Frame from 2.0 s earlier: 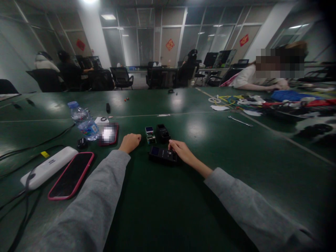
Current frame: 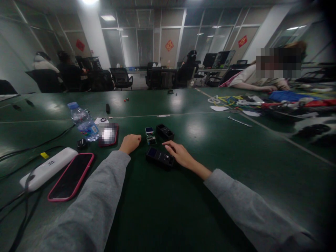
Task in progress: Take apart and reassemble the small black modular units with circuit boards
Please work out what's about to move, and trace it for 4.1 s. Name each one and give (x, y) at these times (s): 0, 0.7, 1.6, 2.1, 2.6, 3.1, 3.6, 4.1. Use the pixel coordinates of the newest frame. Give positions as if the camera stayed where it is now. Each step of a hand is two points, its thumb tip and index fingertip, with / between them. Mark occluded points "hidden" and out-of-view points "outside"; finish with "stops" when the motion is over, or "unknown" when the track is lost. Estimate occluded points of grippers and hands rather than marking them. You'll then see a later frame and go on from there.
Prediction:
green circuit board with small screen: (151, 136) (151, 136) (158, 140) (159, 142) stops
right hand: (166, 147)/(163, 145) (164, 157)/(155, 143) (163, 154)/(159, 145) (162, 153)/(163, 149) (163, 153)/(163, 145) stops

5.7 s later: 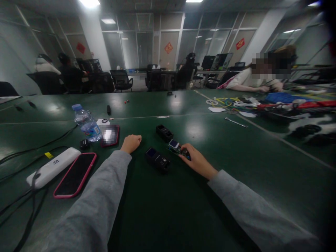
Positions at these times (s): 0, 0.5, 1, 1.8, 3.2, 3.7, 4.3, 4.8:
black plastic casing: (164, 133) (164, 133) (164, 133) (183, 144) hidden (226, 157) (155, 136) (155, 136)
green circuit board with small screen: (178, 148) (230, 159) (327, 180) hidden hidden hidden hidden hidden

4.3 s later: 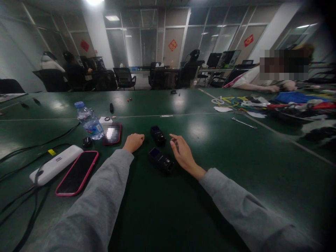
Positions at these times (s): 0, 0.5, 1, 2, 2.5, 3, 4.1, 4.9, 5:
black plastic casing: (161, 160) (160, 158) (155, 161) (178, 136) (176, 132) (171, 131) stops
right hand: (171, 142)/(169, 135) (162, 158)/(158, 149) (156, 175)/(149, 162) (176, 143)/(174, 134) (175, 136)/(176, 128) (171, 138)/(172, 128) (170, 142)/(166, 136) (164, 149)/(161, 140) (164, 149)/(162, 141)

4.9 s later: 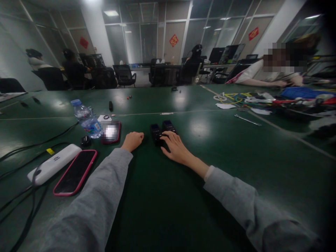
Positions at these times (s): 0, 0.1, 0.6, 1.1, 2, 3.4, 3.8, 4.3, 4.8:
black plastic casing: (169, 129) (169, 129) (169, 129) (169, 129) (169, 131) (185, 130) stops
right hand: (164, 147)/(161, 139) (164, 147)/(161, 139) (163, 147)/(162, 140) (162, 147)/(161, 141) (170, 138)/(169, 129) (172, 142)/(171, 129) (173, 141)/(169, 130) (153, 145)/(157, 129) (153, 142)/(155, 127)

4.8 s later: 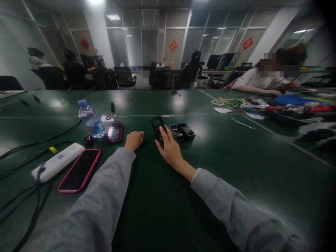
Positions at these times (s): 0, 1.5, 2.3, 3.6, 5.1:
black plastic casing: (159, 130) (145, 137) stops
left hand: (142, 135)/(142, 137) (142, 128)/(143, 129) (143, 128)/(144, 128) (140, 126)/(143, 128) (139, 127)/(143, 128)
right hand: (157, 142)/(159, 128) (155, 142)/(157, 134) (167, 135)/(170, 130) (183, 134)/(187, 127) (183, 132)/(191, 128)

